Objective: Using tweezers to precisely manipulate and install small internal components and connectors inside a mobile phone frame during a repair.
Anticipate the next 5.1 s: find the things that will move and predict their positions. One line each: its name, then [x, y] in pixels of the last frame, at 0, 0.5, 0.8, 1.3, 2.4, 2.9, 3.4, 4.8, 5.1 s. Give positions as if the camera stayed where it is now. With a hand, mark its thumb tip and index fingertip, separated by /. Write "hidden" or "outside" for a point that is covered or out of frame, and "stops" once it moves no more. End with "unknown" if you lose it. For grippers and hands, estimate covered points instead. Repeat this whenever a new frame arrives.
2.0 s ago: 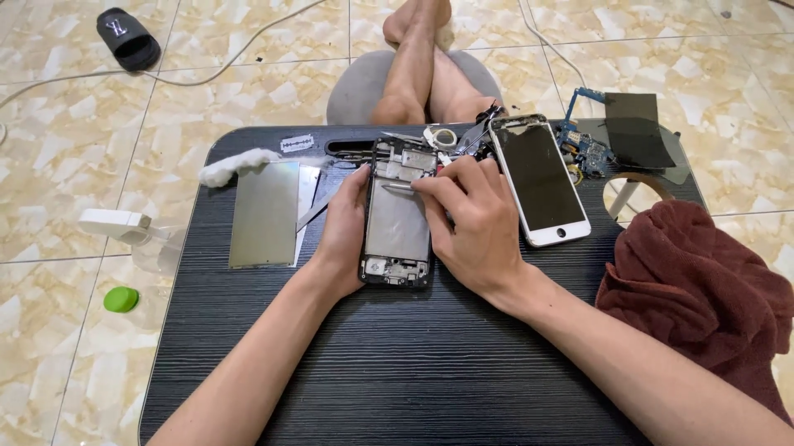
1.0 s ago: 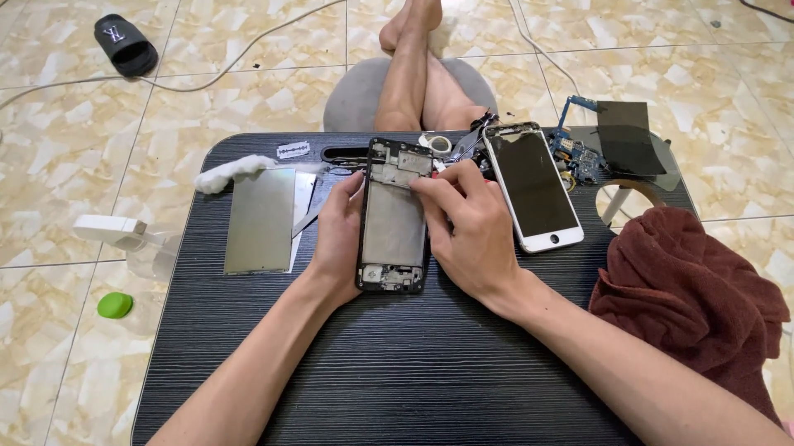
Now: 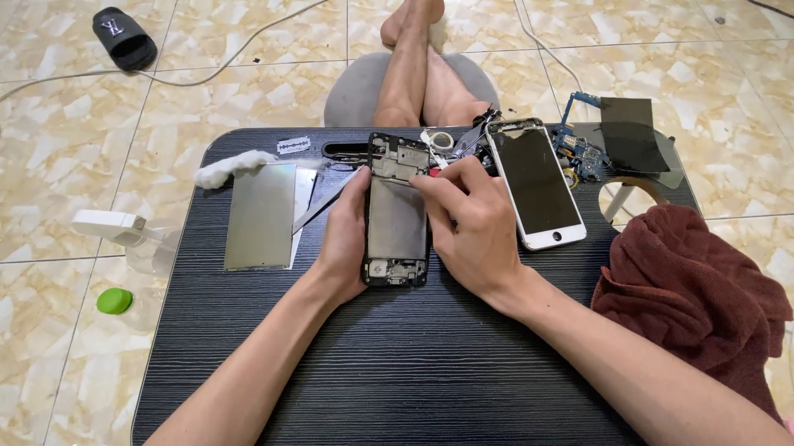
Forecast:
black phone frame with metal plate: [398, 211] [400, 213] [399, 213] [399, 212] [390, 202] [388, 204] [390, 204] [382, 197] [364, 180]
curved metal tweezers: [408, 182] [405, 184] [405, 181] [404, 184] [410, 180] [416, 175] stops
left hand: [364, 166]/[401, 171] [370, 166]/[405, 168] [382, 161]/[408, 157] [372, 160]/[411, 162] [348, 163]/[386, 166] [355, 155]/[397, 155] [350, 157]/[391, 158] [336, 151]/[404, 161] [320, 147]/[381, 160]
right hand: [427, 185]/[409, 183] [423, 185]/[406, 185] [424, 182]/[408, 182] [421, 186]/[404, 185] [429, 183]/[413, 178] [438, 181]/[417, 176] [438, 179]/[415, 172] stops

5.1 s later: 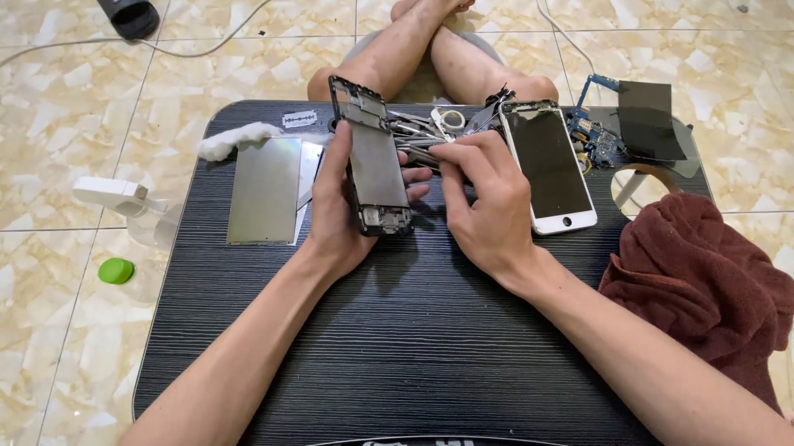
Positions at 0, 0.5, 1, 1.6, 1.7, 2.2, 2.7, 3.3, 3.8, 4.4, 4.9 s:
black phone frame with metal plate: [373, 159] [376, 152] [384, 158] stops
left hand: [328, 122]/[392, 139] [343, 112]/[408, 136] [354, 122]/[417, 141] [371, 123]/[416, 142] [377, 128]/[414, 138] [382, 129]/[414, 133] [394, 139]/[409, 123] [376, 126]/[413, 133] [379, 128]/[414, 135] stops

